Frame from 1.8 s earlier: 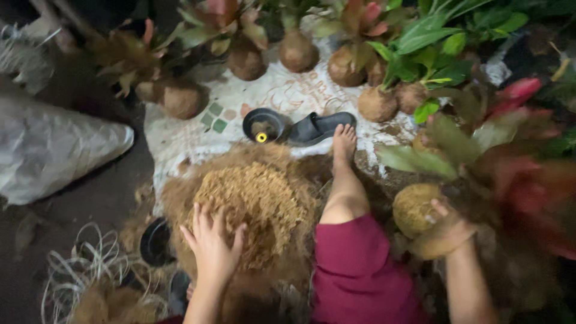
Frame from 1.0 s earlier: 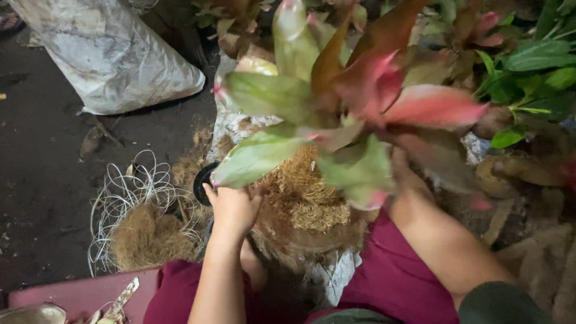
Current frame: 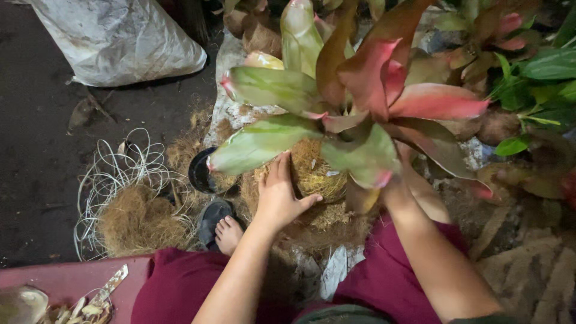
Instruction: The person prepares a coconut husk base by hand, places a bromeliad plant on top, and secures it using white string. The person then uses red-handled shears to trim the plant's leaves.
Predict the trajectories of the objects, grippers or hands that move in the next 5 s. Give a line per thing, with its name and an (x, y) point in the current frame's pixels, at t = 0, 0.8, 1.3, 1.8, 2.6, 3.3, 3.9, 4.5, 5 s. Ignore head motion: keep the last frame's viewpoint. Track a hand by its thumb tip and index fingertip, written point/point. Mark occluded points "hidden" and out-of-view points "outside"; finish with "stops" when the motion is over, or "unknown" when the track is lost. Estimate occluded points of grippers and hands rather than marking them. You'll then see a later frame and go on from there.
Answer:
pink and green bromeliad with moss root ball: (347, 117) (346, 118) (344, 117) (340, 113) (336, 115) (332, 117) (334, 116) stops
left hand: (319, 199)/(284, 151) (324, 200)/(284, 156) (324, 203)/(285, 157) (322, 202)/(315, 164) (310, 179)/(302, 161) (301, 173)/(297, 172) (305, 178)/(298, 174) (291, 181)/(290, 175) (209, 164)/(195, 159)
right hand: (360, 146)/(368, 130) (342, 177)/(346, 162) (338, 179)/(340, 168) (346, 177)/(346, 163) (365, 166)/(357, 152) (338, 182)/(324, 175) (324, 187)/(326, 173) (314, 184)/(314, 171) (314, 184)/(315, 171)

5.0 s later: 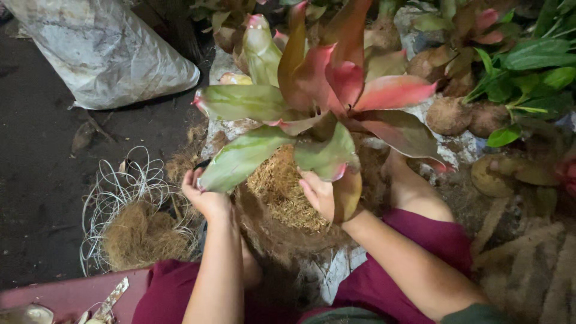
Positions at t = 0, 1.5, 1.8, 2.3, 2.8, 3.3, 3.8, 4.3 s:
pink and green bromeliad with moss root ball: (322, 117) (321, 104) (321, 104) (314, 102) (318, 93) (316, 105) (304, 115) (313, 117)
withered brown bromeliad leaf: (347, 195) (345, 183) (339, 184) (329, 176) (302, 179) (277, 161) (273, 183) (266, 177)
left hand: (206, 173)/(192, 169) (304, 181)/(279, 144) (294, 181)/(282, 145) (308, 187)/(266, 164) (308, 187)/(277, 137) (282, 184)/(280, 156) (289, 194)/(288, 175) (295, 198)/(297, 174)
right hand: (304, 183)/(304, 171) (326, 170)/(330, 150) (326, 172)/(325, 160) (325, 187)/(321, 159) (308, 195)/(326, 145) (307, 201)/(338, 146) (315, 198)/(306, 168) (313, 199)/(316, 167)

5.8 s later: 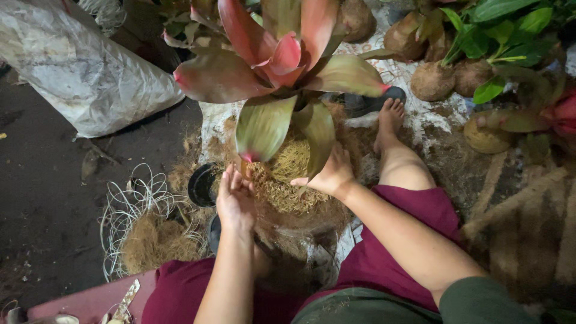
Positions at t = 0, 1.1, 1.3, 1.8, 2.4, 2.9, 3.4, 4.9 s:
pink and green bromeliad with moss root ball: (284, 88) (280, 89) (280, 90) (284, 89) (288, 85) (289, 78) (280, 92) (298, 85)
withered brown bromeliad leaf: hidden hidden hidden hidden (247, 144) (250, 136) (241, 148) (328, 163)
left hand: (223, 175)/(232, 166) (228, 169)/(228, 170) (230, 170)/(230, 170) (221, 171)/(236, 170) (248, 166)/(248, 157) (216, 158)/(242, 161) (254, 142)/(259, 132) (294, 165)/(251, 146)
right hand: (295, 185)/(317, 135) (296, 185)/(317, 132) (296, 185)/(315, 133) (296, 184)/(316, 131) (299, 183)/(316, 125) (303, 176)/(315, 119) (297, 183)/(305, 125) (319, 166)/(313, 141)

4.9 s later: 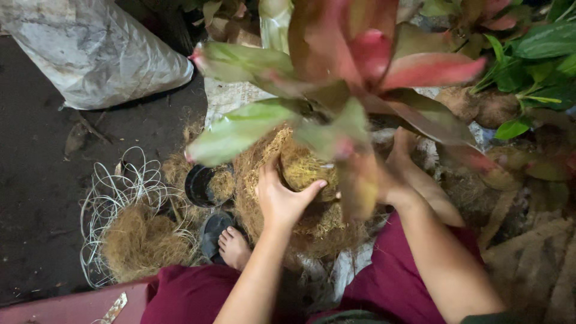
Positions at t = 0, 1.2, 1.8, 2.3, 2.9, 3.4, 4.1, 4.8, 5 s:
pink and green bromeliad with moss root ball: (337, 95) (338, 97) (339, 106) (324, 102) (314, 109) (323, 114) (315, 116) (320, 101) (319, 99)
withered brown bromeliad leaf: (358, 184) (367, 180) (358, 198) (340, 177) (337, 194) (347, 187) (344, 181) (342, 176) (349, 174)
left hand: (323, 184)/(277, 154) (327, 176)/(279, 150) (324, 180)/(278, 151) (322, 183)/(295, 155) (309, 170)/(289, 161) (315, 162)/(309, 142) (314, 177)/(298, 156) (323, 165)/(302, 156) (324, 159)/(305, 138)
right hand: (344, 184)/(341, 156) (369, 183)/(369, 180) (356, 200)/(362, 200) (359, 181)/(346, 165) (337, 172)/(330, 160) (337, 159)/(343, 129) (333, 157)/(332, 150) (409, 169)/(401, 160) (455, 181)/(450, 172)

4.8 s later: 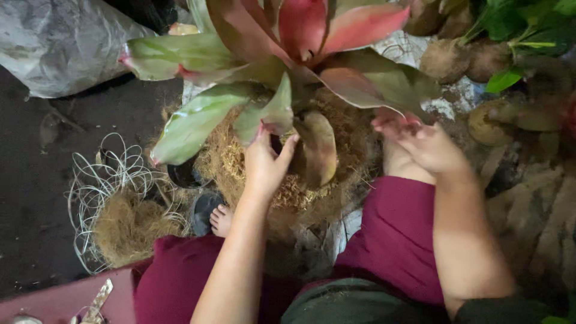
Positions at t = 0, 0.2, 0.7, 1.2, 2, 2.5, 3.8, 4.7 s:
pink and green bromeliad with moss root ball: (288, 70) (287, 68) (201, 96) (233, 82) (264, 83) (262, 83) (261, 102) (264, 102)
red-handled shears: hidden hidden (380, 185) (395, 203) (444, 204) (436, 150) (370, 65) (372, 66)
withered brown bromeliad leaf: (318, 148) (324, 146) (237, 169) (274, 166) (301, 170) (299, 167) hidden hidden
left hand: (297, 139)/(275, 131) (298, 132)/(275, 111) (217, 169)/(197, 136) (251, 163)/(238, 139) (278, 152)/(280, 148) (288, 146)/(291, 145) (290, 168)/(293, 159) (287, 163)/(293, 154)
right hand: (386, 135)/(378, 126) (435, 143)/(430, 134) (436, 170)/(434, 165) (375, 206)/(382, 206) (411, 215)/(422, 213) (406, 164)/(429, 138) (363, 89)/(362, 84) (367, 88)/(368, 91)

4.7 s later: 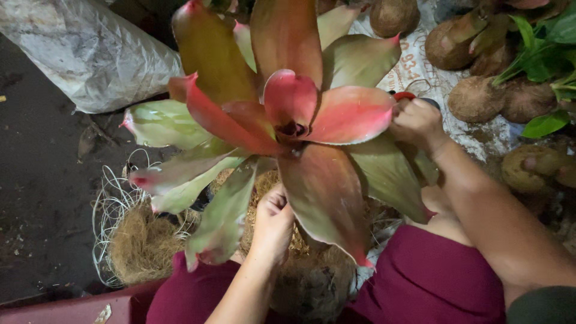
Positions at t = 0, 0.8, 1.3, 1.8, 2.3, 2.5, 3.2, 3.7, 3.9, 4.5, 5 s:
pink and green bromeliad with moss root ball: (284, 135) (288, 137) (285, 134) (284, 129) (281, 135) (285, 136) (285, 135) (291, 139) (293, 143) (286, 127) (286, 127)
red-handled shears: (399, 102) (405, 109) (402, 111) (392, 201) (398, 196) (434, 195) (395, 211) (408, 199) (394, 198) (357, 194) (377, 200)
withered brown bromeliad leaf: hidden (314, 224) (307, 210) (306, 202) (306, 207) (310, 207) (309, 205) (318, 210) (318, 217) (315, 224) (273, 231)
left hand: (303, 197)/(309, 187) (310, 198)/(310, 192) (307, 198)/(307, 188) (304, 193)/(304, 181) (312, 191)/(307, 184) (312, 196)/(308, 189) (309, 197)/(305, 188) (313, 207)/(308, 202) (315, 212)/(310, 198) (315, 214)/(317, 216) (239, 205)/(245, 207)
right hand: (393, 120)/(394, 123) (391, 121)/(389, 119) (400, 127)/(396, 121) (384, 195)/(384, 171) (391, 200)/(383, 192) (398, 191)/(387, 183) (390, 210)/(388, 189) (393, 201)/(382, 179) (369, 198)/(364, 174) (359, 207)/(371, 186) (368, 190)/(381, 184)

